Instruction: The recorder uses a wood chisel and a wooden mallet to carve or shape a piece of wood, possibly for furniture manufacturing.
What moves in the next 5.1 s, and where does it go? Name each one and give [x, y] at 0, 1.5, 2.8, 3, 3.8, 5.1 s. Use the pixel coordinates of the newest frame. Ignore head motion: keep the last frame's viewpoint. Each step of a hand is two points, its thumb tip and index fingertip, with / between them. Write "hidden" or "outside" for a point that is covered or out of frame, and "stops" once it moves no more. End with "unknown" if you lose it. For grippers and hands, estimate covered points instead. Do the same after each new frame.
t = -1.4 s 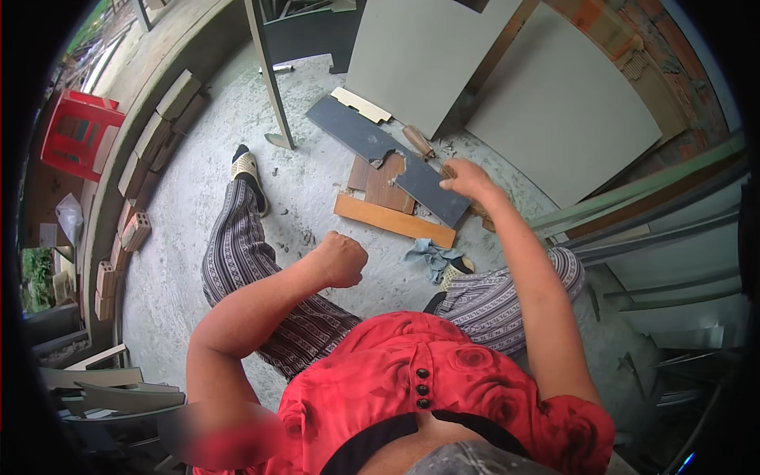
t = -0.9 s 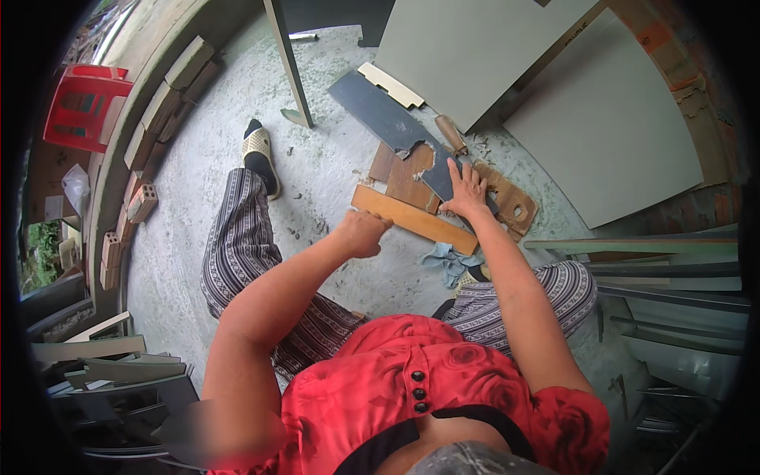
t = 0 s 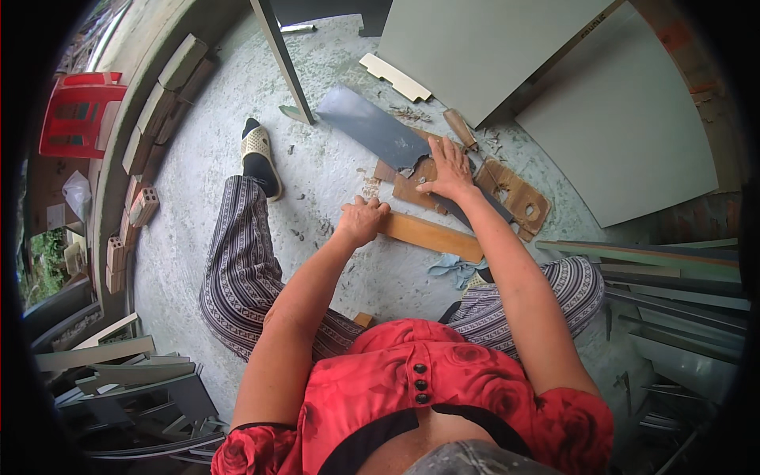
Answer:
dark grey notched board: [412, 152] [421, 177] stops
long wooden block mallet: [422, 234] [367, 236] [367, 236] [367, 236] [367, 236] [371, 203]
wood-handled chisel: [465, 137] [465, 137] [465, 137] [465, 137] [419, 148] [264, 127]
light blue rag: [454, 270] [458, 262] [402, 288] stops
left hand: [368, 224]/[379, 209] [363, 190]/[384, 145] [348, 198]/[358, 151] [325, 186]/[330, 142] [393, 158]/[377, 153] [259, 113]/[251, 116]
right hand: [420, 189]/[431, 138] [459, 262]/[460, 253] [450, 195]/[453, 178] [488, 187]/[495, 172] [461, 200]/[458, 203] [398, 221]/[392, 219]

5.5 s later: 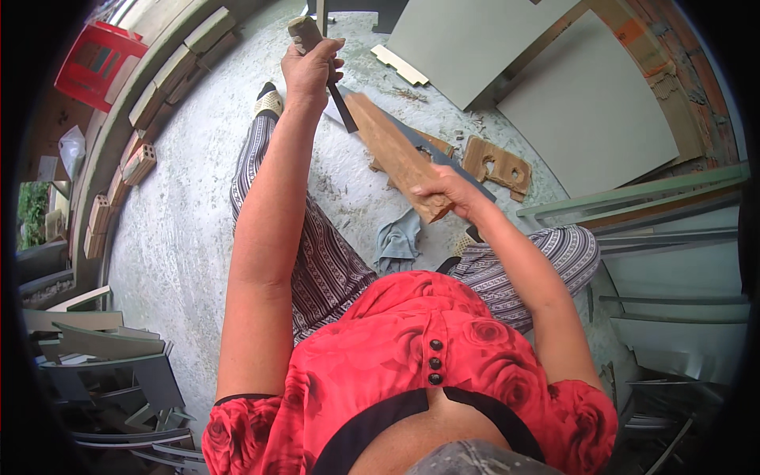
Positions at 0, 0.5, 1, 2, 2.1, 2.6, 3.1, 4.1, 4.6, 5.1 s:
long wooden block mallet: [395, 154] [580, 110] [503, 96] [431, 101] [425, 128] [436, 114] [444, 118] [435, 120] [432, 114] [469, 97]
wood-handled chisel: [323, 65] [412, 107] [406, 125] hidden hidden [401, 125] [405, 120] [401, 118] [400, 117] [407, 119]
left hand: [340, 42]/[330, 42] [441, 100]/[426, 95] [432, 126]/[415, 120] [428, 126]/[416, 116] [414, 128]/[411, 116] [423, 129]/[414, 117] [426, 132]/[421, 122] [423, 123]/[417, 114] [422, 128]/[418, 118] [420, 131]/[412, 124]
right hand: [413, 194]/[405, 178] [547, 184]/[533, 133] [499, 187]/[515, 140] [464, 189]/[489, 142] [464, 196]/[480, 152] [459, 196]/[479, 159] [460, 196]/[480, 162] [463, 200]/[483, 164] [461, 194]/[477, 160] [467, 180]/[489, 146]

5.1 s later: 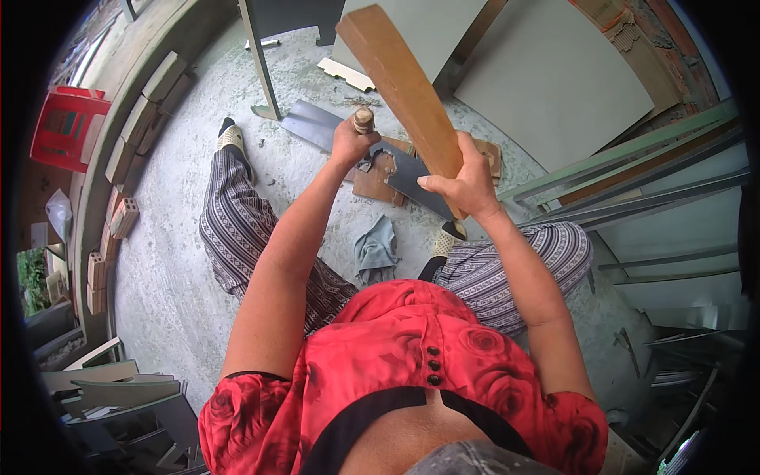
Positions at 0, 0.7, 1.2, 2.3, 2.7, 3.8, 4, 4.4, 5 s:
long wooden block mallet: [410, 95] [418, 70] [410, 72] [417, 92] [435, 68] [378, 126] [378, 125] [389, 116] [384, 124]
right hand: [423, 180]/[441, 140] [424, 178]/[446, 122] [425, 180]/[453, 121] [430, 187]/[453, 141] [429, 180]/[461, 129] [420, 198]/[436, 160] [418, 200]/[432, 157] [422, 191]/[439, 154] [420, 199]/[438, 163]

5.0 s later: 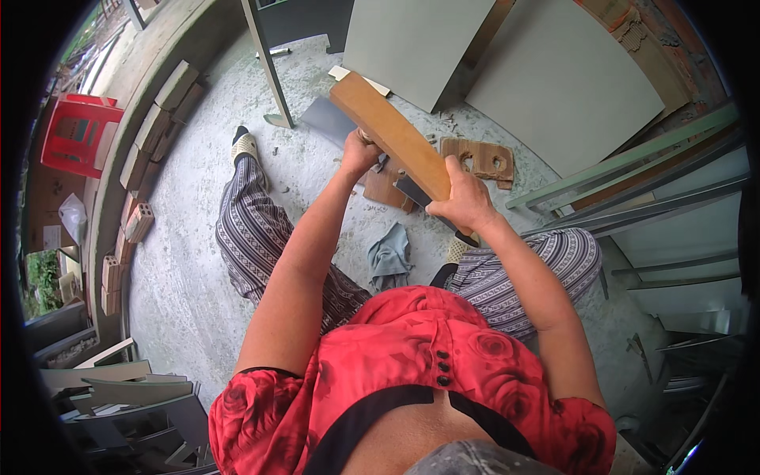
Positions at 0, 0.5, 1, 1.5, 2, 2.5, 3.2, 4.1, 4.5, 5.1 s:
long wooden block mallet: [393, 133] [395, 132] [398, 117] [398, 115] [398, 124] [406, 80] [396, 128] [414, 148] [402, 153] [412, 130]
wood-handled chisel: [366, 138] [366, 134] [371, 133] [372, 132] [369, 130] [371, 128] [368, 133] [378, 134] [371, 137] [384, 136]
right hand: [431, 207]/[448, 171] [433, 207]/[448, 169] [428, 197]/[446, 159] [427, 198]/[446, 152] [429, 201]/[447, 164] [425, 186]/[448, 129] [433, 201]/[449, 164] [443, 209]/[447, 166] [435, 217]/[438, 173] [429, 203]/[437, 152]

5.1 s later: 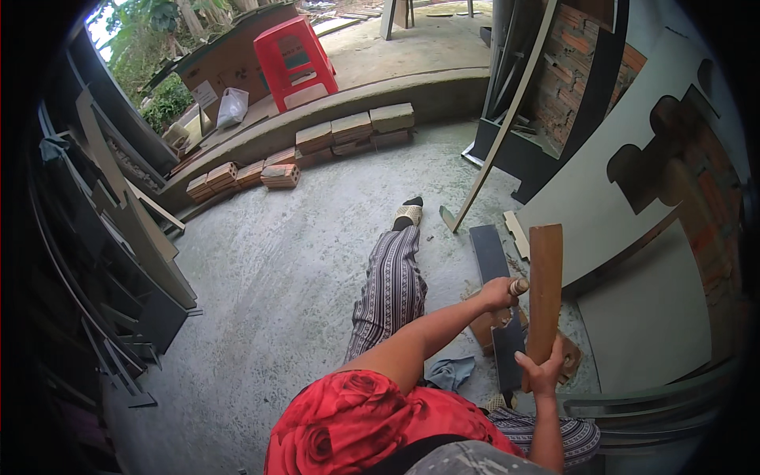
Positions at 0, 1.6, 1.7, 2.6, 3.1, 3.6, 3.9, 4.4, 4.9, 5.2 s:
long wooden block mallet: [544, 303] [564, 292] [569, 293] [534, 305] [561, 296] [555, 290] [538, 308] stops
right hand: [521, 355]/[547, 327] [528, 351]/[560, 323] [529, 351]/[562, 324] [516, 357]/[540, 336] [529, 352]/[558, 327] [529, 350]/[556, 325] [518, 357]/[544, 339] [513, 357]/[539, 339] stops

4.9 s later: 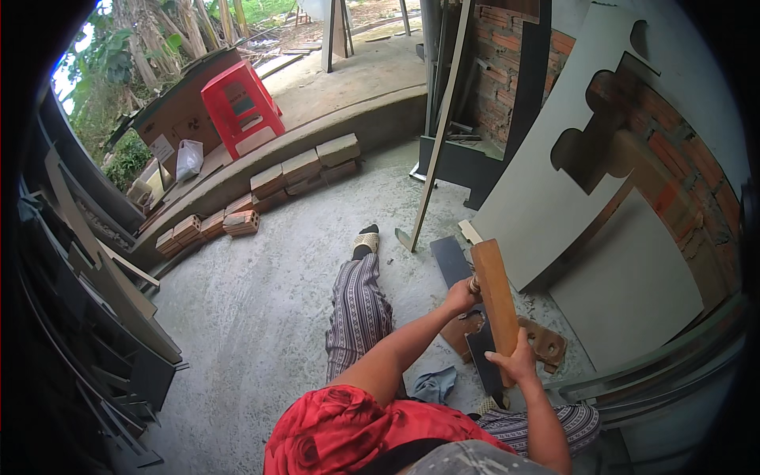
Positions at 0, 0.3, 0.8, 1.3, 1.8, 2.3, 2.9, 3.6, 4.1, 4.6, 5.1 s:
long wooden block mallet: [499, 305] [500, 305] [509, 296] [512, 293] [508, 281] [503, 276] [498, 282] [490, 287] stops
wood-handled chisel: [473, 286] [475, 287] [489, 331] [491, 329] [489, 320] [483, 323] [481, 332] hidden hidden hidden hidden
left hand: [482, 299]/[480, 284] [482, 299]/[481, 284] [491, 341]/[494, 326] [478, 340]/[483, 323] [569, 441]/[573, 436] outside outside/[567, 470] outside/[563, 463] outside/[561, 465] outside/[561, 460] outside/[560, 458]
right hand: [488, 356]/[513, 334] [491, 351]/[509, 334] [505, 341]/[504, 321] [508, 332]/[498, 317] [506, 310]/[496, 303] [499, 310]/[493, 301] [495, 319]/[492, 307] [490, 324]/[488, 311] stops

